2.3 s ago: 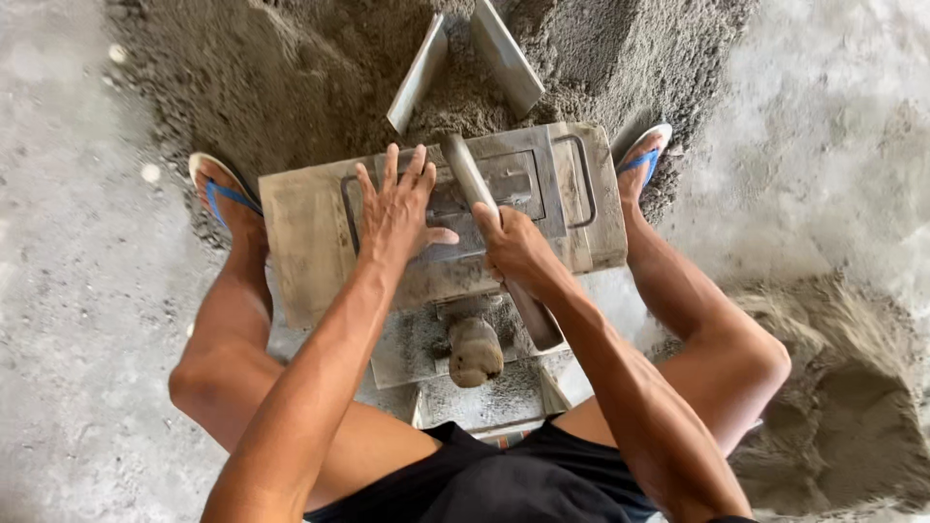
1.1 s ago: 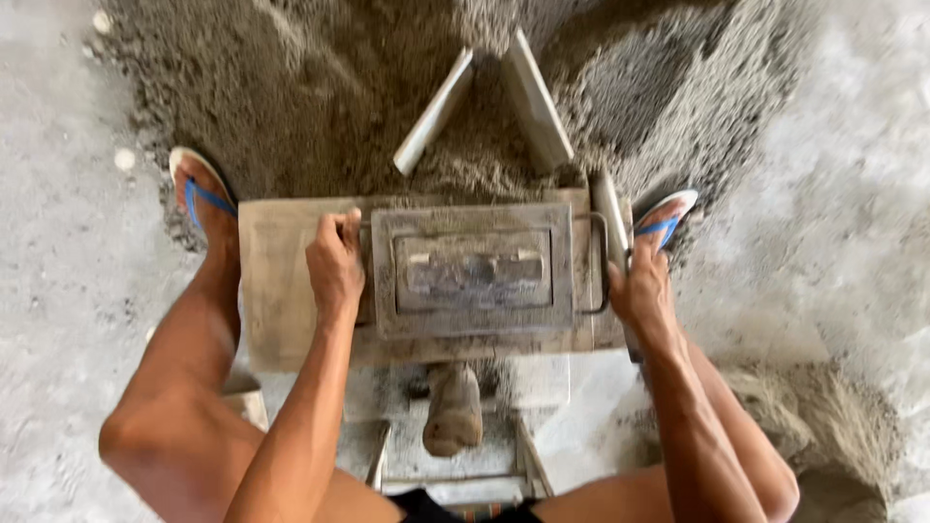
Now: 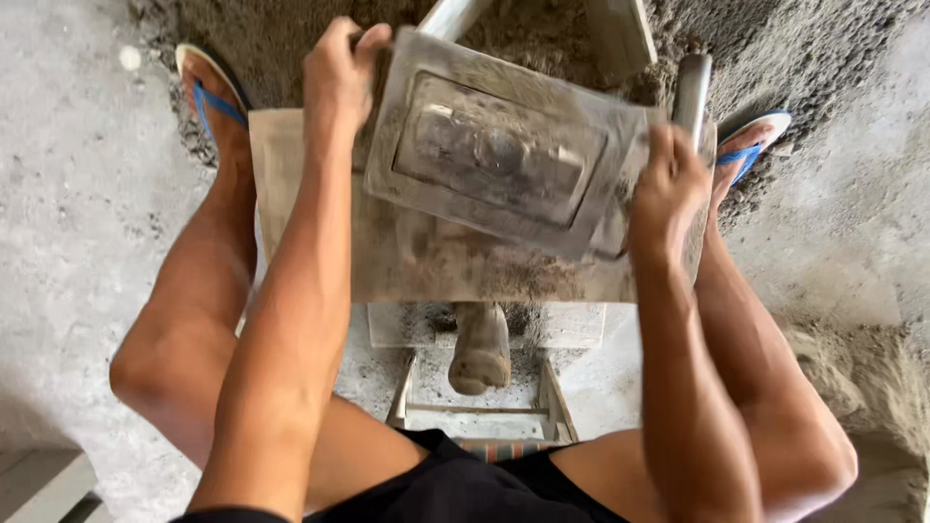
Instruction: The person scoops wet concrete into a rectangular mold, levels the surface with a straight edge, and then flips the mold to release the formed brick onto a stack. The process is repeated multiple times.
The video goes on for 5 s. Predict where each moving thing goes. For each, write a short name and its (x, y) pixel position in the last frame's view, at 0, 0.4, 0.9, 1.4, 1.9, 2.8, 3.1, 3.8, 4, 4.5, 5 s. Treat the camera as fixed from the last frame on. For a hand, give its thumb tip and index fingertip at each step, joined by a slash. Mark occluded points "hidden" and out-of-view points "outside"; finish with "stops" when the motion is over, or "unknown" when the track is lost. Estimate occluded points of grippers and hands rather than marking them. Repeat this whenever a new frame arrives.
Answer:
rectangular metal brick mold with handles: (494, 153) (507, 407) (502, 335) (483, 328) (483, 328) (483, 328) (483, 328) (483, 328) (483, 328) (483, 328) hidden
steel pipe: (687, 123) (678, 221) (678, 221) (678, 221) (678, 221) (678, 221) (678, 221) (678, 221) (678, 221) hidden hidden
metal mold lid with raised ridge: (497, 153) (501, 426) (510, 429) (510, 429) (532, 433) (307, 194) (315, 197) (303, 208) (303, 208) hidden hidden
left hand: (385, 61)/(360, 86) (399, 330)/(392, 344) (412, 317)/(414, 329) (406, 335)/(410, 345) (532, 469)/(535, 417) (338, 233)/(305, 221) (341, 227)/(279, 211) (418, 377)/(459, 367) (392, 357)/(440, 350) unknown
right hand: (661, 142)/(637, 154) (646, 384)/(633, 378) (610, 320)/(592, 333) (624, 343)/(616, 331) (585, 491)/(582, 460) (317, 199)/(300, 181) (366, 216)/(335, 176) (589, 362)/(555, 356) (597, 341)/(566, 345) unknown

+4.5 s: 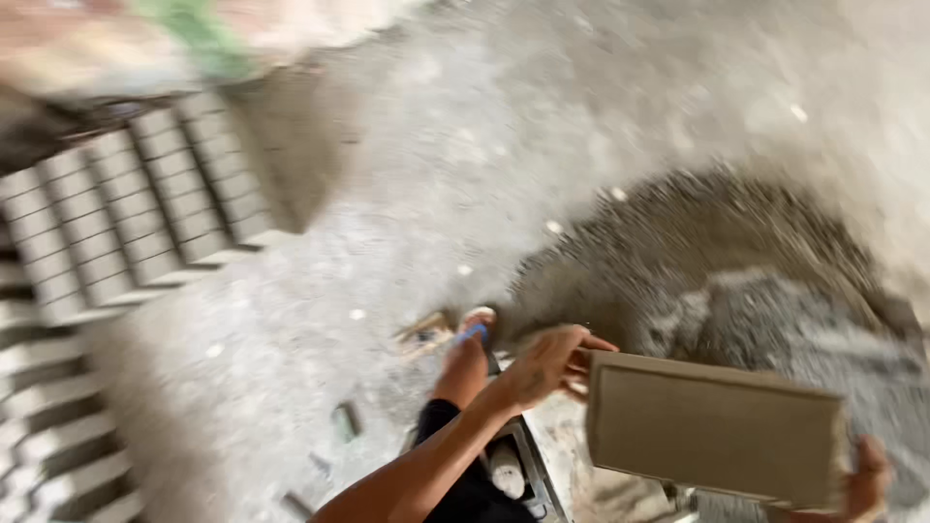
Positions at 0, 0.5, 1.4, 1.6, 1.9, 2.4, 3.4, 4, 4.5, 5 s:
freshly molded concrete brick: (715, 431) (389, 88) outside outside (260, 69) (280, 90) stops
black-faced wooden base plate: hidden hidden hidden hidden hidden (288, 112) (287, 107) (304, 120) (260, 117) (176, 21)
left hand: (578, 330)/(615, 356) (286, 186)/(354, 183) outside outside (234, 74)/(242, 75) (259, 94)/(265, 95) (273, 108)/(275, 106) (273, 116)/(276, 115) (230, 110)/(251, 112) (161, 62)/(177, 72)
right hand: (830, 444)/(798, 410) (475, 123)/(487, 36) outside outside (287, 68)/(288, 67) (296, 85)/(295, 85) (274, 71)/(268, 81) (311, 121)/(327, 125) (270, 104)/(297, 109) outside

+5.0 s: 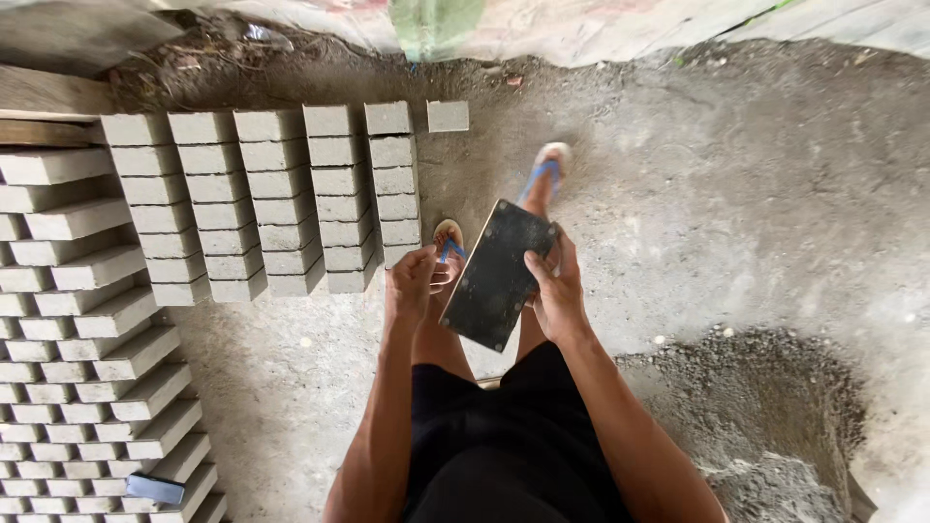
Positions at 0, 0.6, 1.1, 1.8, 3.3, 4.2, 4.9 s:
rectangular metal brick mold with handles: hidden hidden outside outside outside outside (516, 491)
black-faced wooden base plate: (498, 275) (455, 339) outside outside outside outside outside
left hand: (433, 260)/(435, 254) (395, 430)/(401, 400) outside outside outside outside (542, 467)/(529, 456)
right hand: (528, 254)/(554, 226) (497, 299)/(507, 269) outside outside outside outside outside

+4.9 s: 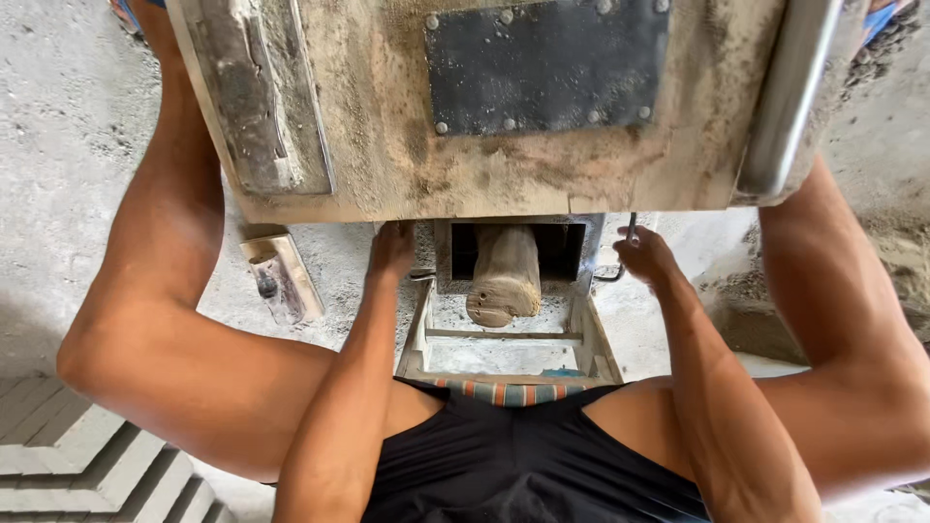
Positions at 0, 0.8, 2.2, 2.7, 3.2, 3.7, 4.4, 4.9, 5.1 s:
rectangular metal brick mold with handles: (516, 250) (537, 152) (482, 139) stops
flat metal scraper blade: outside outside outside outside (852, 131) outside outside (833, 118) (827, 80)
left hand: (418, 222)/(416, 234) (287, 129)/(333, 157) outside outside outside outside outside outside outside
right hand: (615, 251)/(621, 239) (815, 124)/(752, 129) outside outside (872, 119)/(864, 132) outside outside (842, 132)/(824, 141) (820, 104)/(804, 102)

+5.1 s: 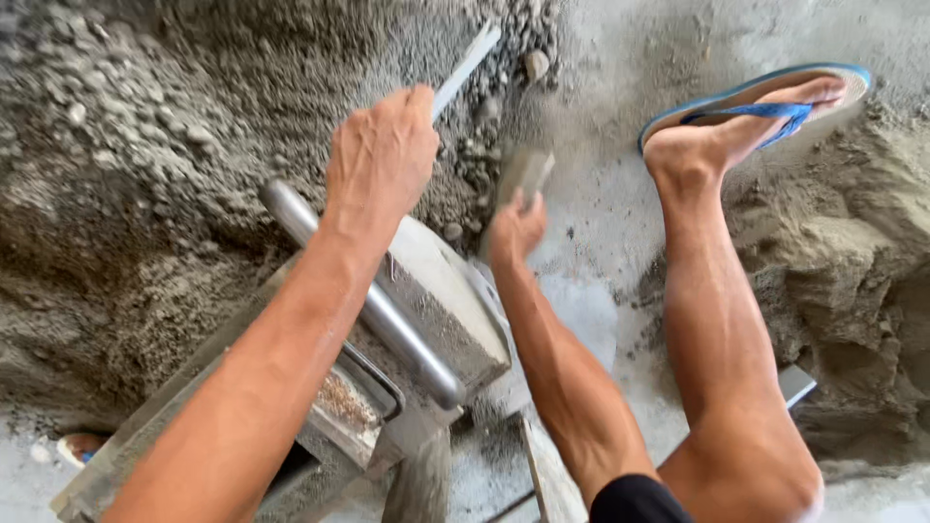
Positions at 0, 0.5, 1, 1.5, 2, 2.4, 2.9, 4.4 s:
flat metal scraper blade: (462, 73) (337, 8) outside outside outside (406, 2) (300, 11) outside
flat metal scraper blade: (520, 189) (497, 133) (320, 45) (539, 86) outside (541, 204) (445, 74) outside
left hand: (419, 114)/(416, 124) (316, 83)/(302, 74) (125, 43)/(90, 41) (403, 55)/(404, 50) (83, 56)/(63, 49) (368, 77)/(358, 82) (287, 49)/(273, 57) outside
right hand: (529, 207)/(523, 209) (482, 152)/(478, 154) (347, 46)/(346, 53) (541, 86)/(551, 85) outside (558, 194)/(567, 193) (437, 95)/(442, 90) outside

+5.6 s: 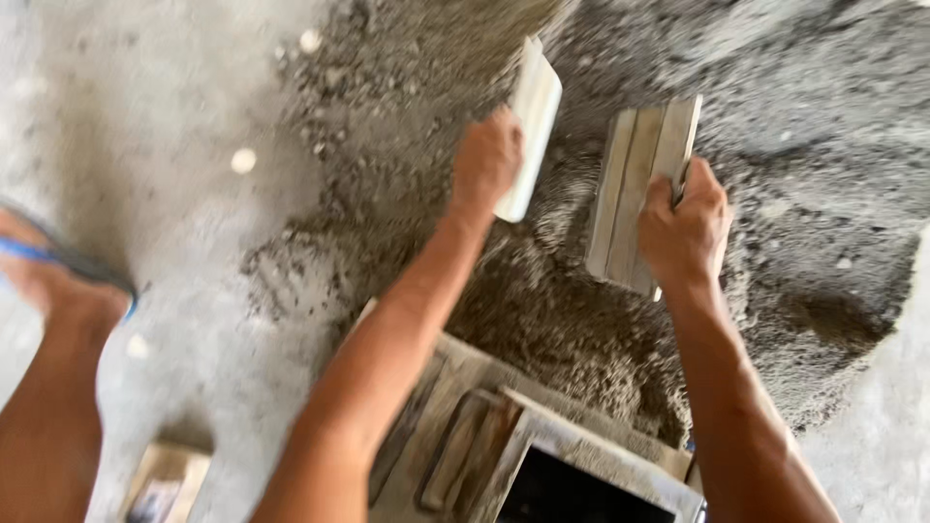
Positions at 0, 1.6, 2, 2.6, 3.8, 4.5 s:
flat metal scraper blade: (529, 131) (323, 190) (295, 329) (457, 175) (541, 136) (275, 338)
flat metal scraper blade: (642, 196) (493, 215) (335, 212) (489, 165) (684, 230) (348, 202)
left hand: (513, 137)/(503, 127) (316, 203)/(318, 209) (283, 341)/(286, 353) (446, 182)/(466, 197) (537, 157)/(530, 160) (268, 353)/(261, 349)
right hand: (659, 183)/(659, 192) (514, 212)/(530, 233) (351, 203)/(358, 212) (499, 162)/(509, 179) (697, 224)/(688, 235) (365, 200)/(368, 206)

